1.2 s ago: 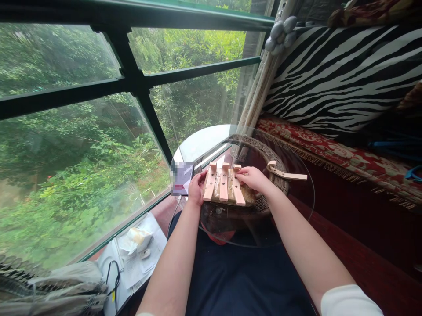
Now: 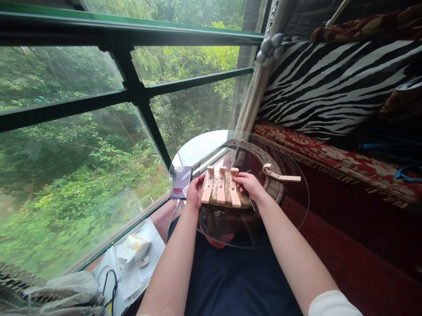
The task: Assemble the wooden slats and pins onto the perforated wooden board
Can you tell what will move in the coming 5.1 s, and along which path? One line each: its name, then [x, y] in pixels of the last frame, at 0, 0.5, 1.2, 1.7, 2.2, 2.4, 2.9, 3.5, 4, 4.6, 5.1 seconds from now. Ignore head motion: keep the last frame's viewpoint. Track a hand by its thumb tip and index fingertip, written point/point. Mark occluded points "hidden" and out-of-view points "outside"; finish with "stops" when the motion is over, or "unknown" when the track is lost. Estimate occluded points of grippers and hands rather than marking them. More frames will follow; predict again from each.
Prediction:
small black-handled screwdriver: hidden hidden hidden hidden hidden hidden [249, 166] [249, 164] [255, 164] [256, 164] [238, 160]
left hand: [198, 178]/[201, 176] [198, 178]/[201, 176] [198, 178]/[201, 176] [198, 178]/[201, 176] [196, 176]/[199, 176] [219, 175]/[219, 175] [233, 190]/[234, 179] [234, 188]/[233, 181] stops
right hand: [232, 178]/[233, 179] [231, 178]/[231, 179] [231, 178]/[230, 179] [232, 193]/[237, 196] [238, 190]/[238, 191] [254, 193]/[251, 182] [251, 159]/[252, 153] [248, 162]/[249, 157] [254, 161]/[257, 157] [254, 163]/[257, 159] [235, 161]/[234, 156]

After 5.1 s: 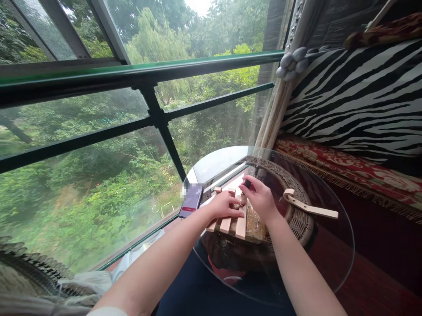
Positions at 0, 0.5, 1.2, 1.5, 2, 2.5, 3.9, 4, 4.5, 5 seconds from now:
right hand: [243, 186]/[243, 180] [240, 185]/[244, 186] [241, 186]/[245, 187] [241, 184]/[246, 188] [242, 185]/[248, 188] [240, 186]/[244, 189] [254, 178]/[251, 177] [254, 178]/[250, 177] [252, 177]/[251, 177] [253, 176]/[257, 183]

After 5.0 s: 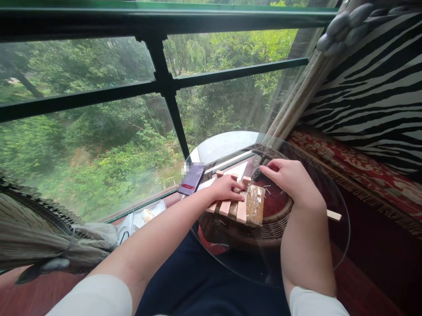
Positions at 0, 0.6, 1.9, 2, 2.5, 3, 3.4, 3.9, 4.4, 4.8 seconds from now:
right hand: [262, 165]/[264, 172] [260, 164]/[253, 157] [257, 162]/[253, 162] [260, 163]/[254, 160] [251, 160]/[250, 163] [246, 161]/[247, 162] [253, 166]/[247, 160] [254, 164]/[249, 157] [255, 164]/[251, 157] [245, 163]/[249, 165]

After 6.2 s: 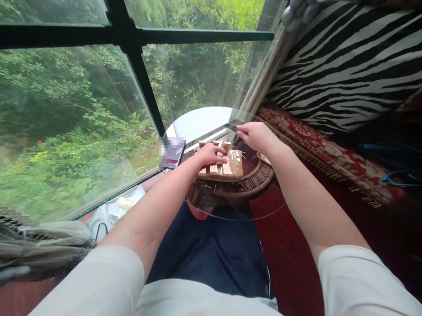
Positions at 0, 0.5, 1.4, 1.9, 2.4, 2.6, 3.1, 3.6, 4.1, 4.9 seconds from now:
right hand: [236, 132]/[233, 131] [232, 130]/[237, 136] [235, 141]/[232, 135] [233, 131]/[239, 133] [232, 127]/[240, 135] [234, 132]/[235, 127] [231, 131]/[233, 130] [231, 129]/[229, 129] [235, 132]/[237, 135] [232, 133]/[238, 138]

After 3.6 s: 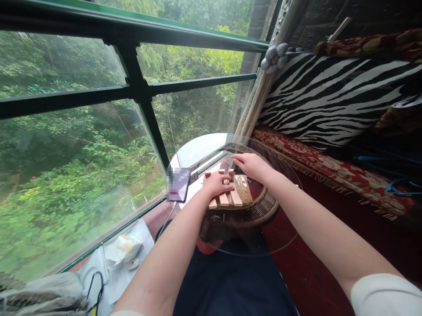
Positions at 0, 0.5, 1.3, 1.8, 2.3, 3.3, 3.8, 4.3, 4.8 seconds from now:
right hand: [235, 159]/[233, 158] [239, 161]/[240, 162] [236, 162]/[242, 165] [233, 160]/[236, 159] [238, 160]/[235, 152] [233, 159]/[236, 161] [239, 162]/[236, 157] [233, 163]/[229, 157] [233, 161]/[236, 163]

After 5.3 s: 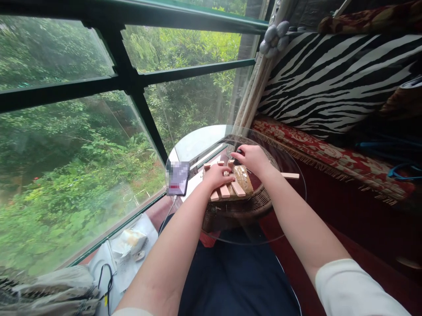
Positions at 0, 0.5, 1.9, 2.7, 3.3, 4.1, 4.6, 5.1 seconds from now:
small black-handled screwdriver: [237, 156] [237, 158] [236, 164] [235, 158] [233, 156] [248, 167] hidden hidden
left hand: [235, 179]/[231, 173] [235, 179]/[231, 173] [234, 179]/[231, 172] [235, 178]/[231, 172] [235, 176]/[232, 171] [234, 176]/[231, 170] [227, 173]/[224, 176] [227, 175]/[224, 177]
right hand: [232, 153]/[235, 154] [234, 153]/[233, 153] [234, 153]/[233, 150] [234, 154]/[228, 145] [231, 156]/[228, 148] [248, 169]/[247, 166] [250, 171]/[249, 173] [243, 169]/[242, 170]

